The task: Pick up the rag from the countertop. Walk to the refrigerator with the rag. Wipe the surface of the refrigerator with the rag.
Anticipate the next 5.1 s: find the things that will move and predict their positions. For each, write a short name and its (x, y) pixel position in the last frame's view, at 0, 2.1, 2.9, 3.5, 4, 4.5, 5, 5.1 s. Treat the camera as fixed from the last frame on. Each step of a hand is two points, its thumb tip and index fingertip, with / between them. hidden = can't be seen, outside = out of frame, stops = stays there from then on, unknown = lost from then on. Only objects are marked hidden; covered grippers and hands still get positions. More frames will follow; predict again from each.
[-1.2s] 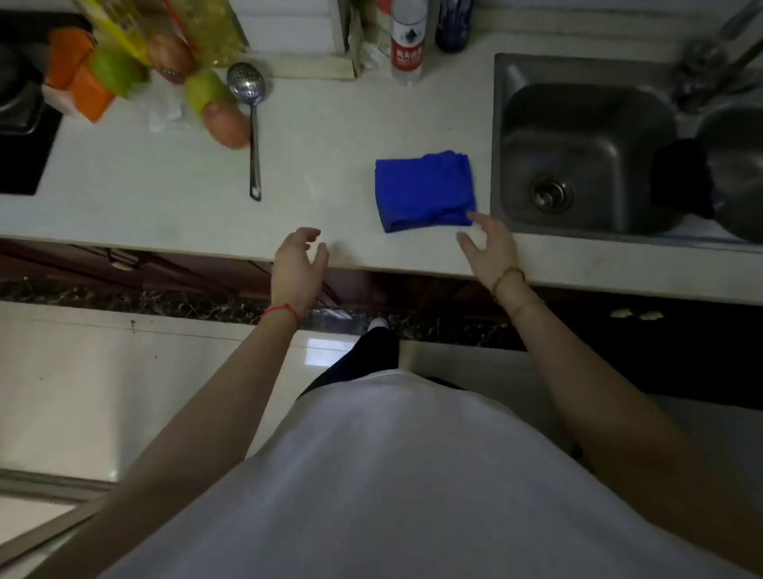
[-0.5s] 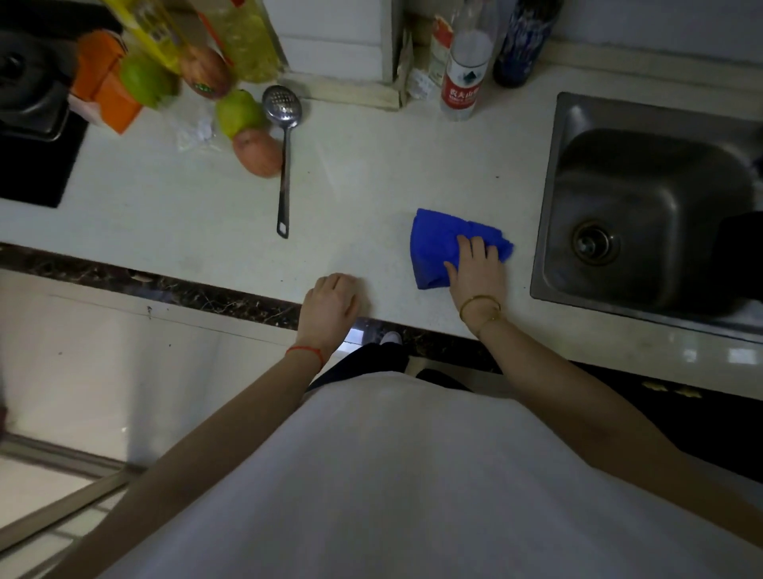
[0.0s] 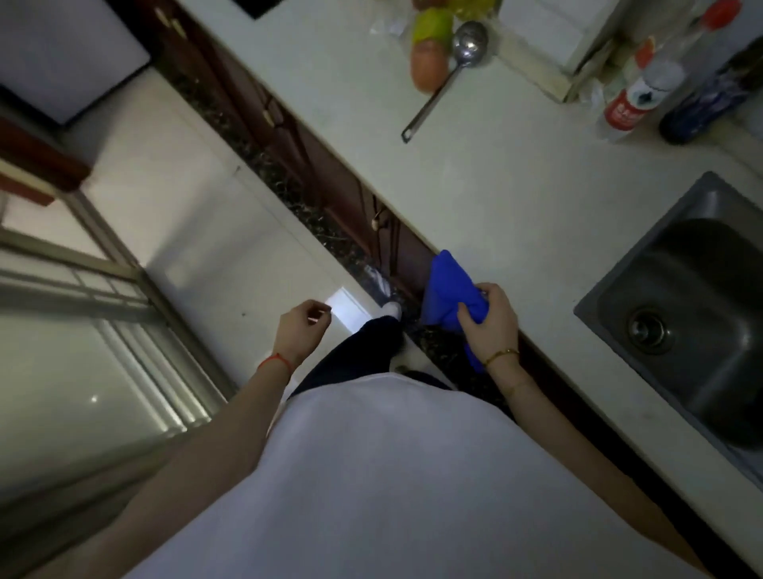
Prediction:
blue cloth rag: (455, 301) outside outside outside outside outside outside outside
left hand: (326, 316)/(330, 314) outside outside outside outside outside outside outside
right hand: (461, 306)/(472, 295) outside outside outside outside outside unknown

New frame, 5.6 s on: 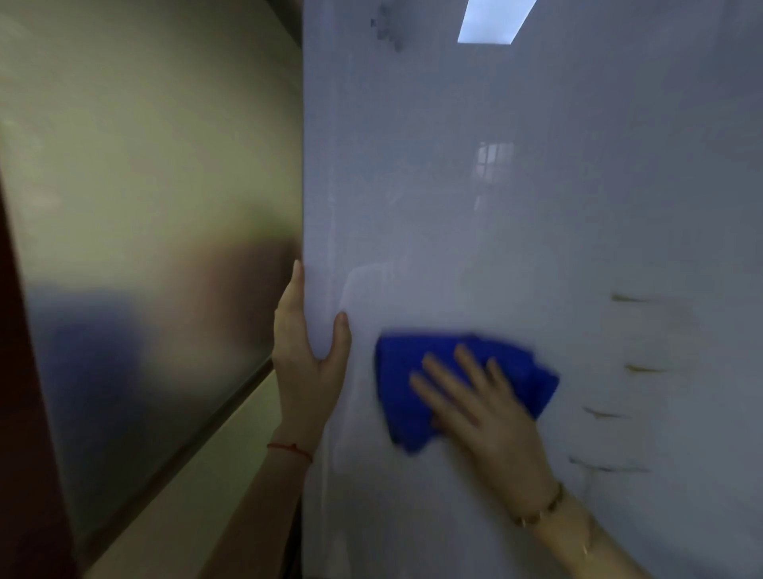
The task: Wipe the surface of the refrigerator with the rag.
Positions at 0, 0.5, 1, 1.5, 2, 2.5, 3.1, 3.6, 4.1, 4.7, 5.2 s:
blue cloth rag: (457, 382) (469, 408) (465, 407) (465, 433) (474, 431) (495, 371) (685, 266) (673, 267) (617, 368) (597, 451) (576, 376)
left hand: (341, 313)/(294, 269) (343, 313)/(294, 270) (345, 313)/(292, 268) (351, 312)/(293, 270) (354, 316)/(295, 270) (363, 319)/(300, 275) (409, 311)/(375, 267) (410, 314)/(377, 270) (409, 337)/(374, 293) stops
right hand: (446, 401)/(428, 363) (459, 425)/(437, 387) (456, 424)/(431, 390) (462, 448)/(437, 413) (468, 448)/(444, 410) (490, 387)/(467, 349) (659, 286)/(670, 242) (650, 284)/(656, 242) (596, 385)/(598, 347) (578, 468)/(578, 430) (558, 390)/(558, 354)

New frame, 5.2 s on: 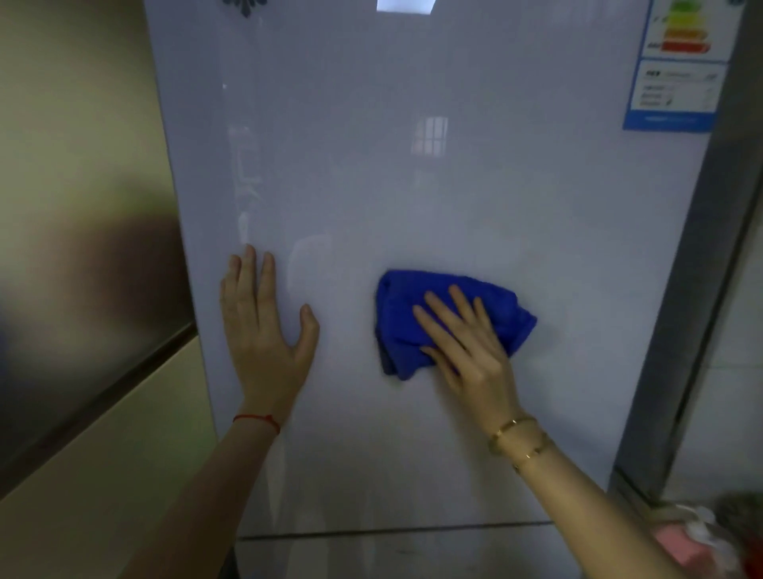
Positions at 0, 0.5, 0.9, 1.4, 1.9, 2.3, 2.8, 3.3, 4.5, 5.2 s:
blue cloth rag: (447, 318) (429, 289) (448, 333) (476, 435) (476, 420) (447, 364) (433, 342) (414, 439) outside outside
left hand: (299, 299)/(259, 259) (298, 301)/(259, 257) (299, 299)/(261, 258) (296, 301)/(259, 260) (298, 301)/(259, 259) (298, 301)/(259, 259) (298, 300)/(261, 258) (298, 348)/(261, 312) outside outside
right hand: (434, 332)/(430, 300) (423, 303)/(412, 269) (429, 354)/(428, 320) (465, 449)/(455, 414) (470, 434)/(456, 401) (436, 384)/(429, 350) (425, 358)/(411, 326) (412, 460)/(390, 435) outside outside/(404, 572)

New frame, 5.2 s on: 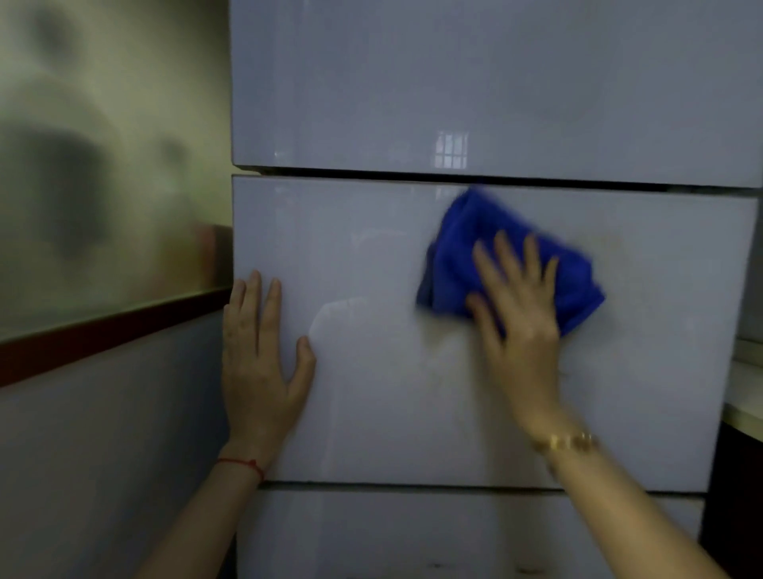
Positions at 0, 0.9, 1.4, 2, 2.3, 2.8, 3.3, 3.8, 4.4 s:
blue cloth rag: (505, 267) (577, 232) (525, 272) (414, 392) (528, 232) (459, 208) (542, 226) (569, 225) (493, 317)
right hand: (474, 291)/(483, 250) (550, 243)/(568, 209) (498, 290)/(506, 252) (401, 407)/(389, 373) (503, 235)/(517, 198) (431, 220)/(440, 181) (523, 242)/(535, 202) (537, 240)/(553, 201) (477, 336)/(475, 299)

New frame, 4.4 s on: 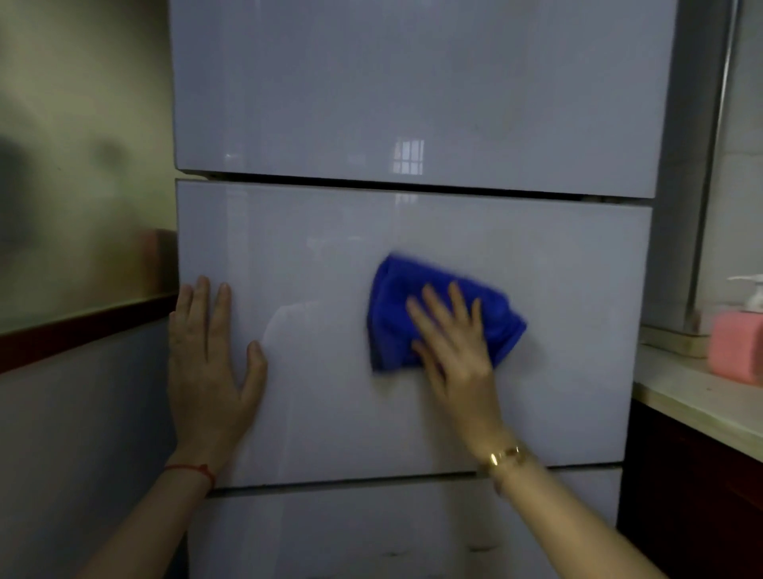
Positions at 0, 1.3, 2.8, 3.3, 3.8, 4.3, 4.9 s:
blue cloth rag: (438, 314) (452, 230) outside outside outside outside outside
left hand: (248, 337)/(214, 289) (247, 336)/(214, 288) outside/(212, 546) outside/(210, 553) outside/(210, 553) outside/(213, 553) outside/(215, 553)
right hand: (424, 332)/(421, 298) (433, 242)/(441, 205) outside outside outside outside outside/(382, 576)

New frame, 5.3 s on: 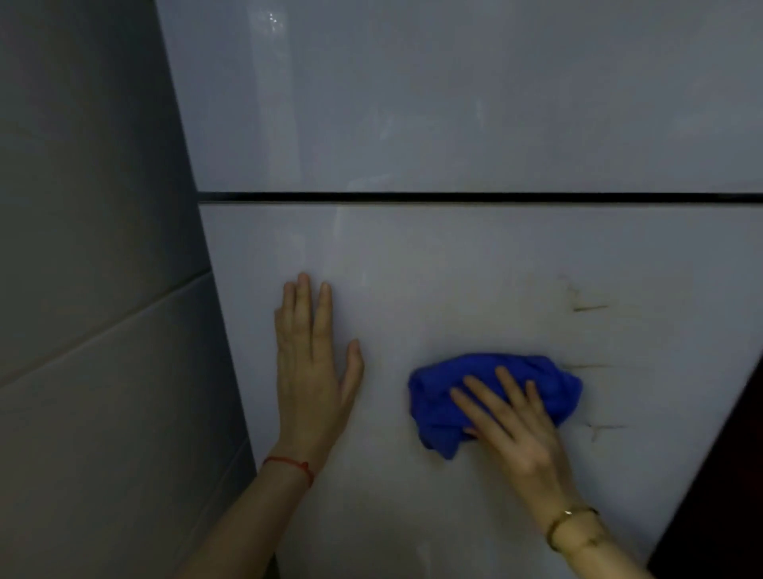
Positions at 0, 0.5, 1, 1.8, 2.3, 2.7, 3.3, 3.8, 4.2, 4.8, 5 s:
blue cloth rag: (489, 396) (541, 419) (567, 415) (592, 280) (657, 256) (690, 325) (566, 263) (527, 358) (495, 435) (438, 448) (489, 446)
left hand: (349, 335)/(313, 284) (376, 310)/(348, 259) (376, 312)/(347, 261) (376, 314)/(346, 261) (375, 313)/(347, 261) (376, 313)/(348, 261) (370, 318)/(342, 264) (322, 347)/(289, 298) (320, 349)/(289, 298) (316, 376)/(282, 330) (315, 400)/(288, 352)
right hand: (475, 417)/(461, 378) (523, 438)/(512, 401) (549, 435)/(550, 397) (562, 296)/(584, 255) (628, 273)/(650, 231) (664, 342)/(693, 305) (543, 283)/(556, 239) (517, 368)/(499, 331) (496, 456)/(467, 421) (447, 459)/(415, 439) (494, 465)/(459, 439)

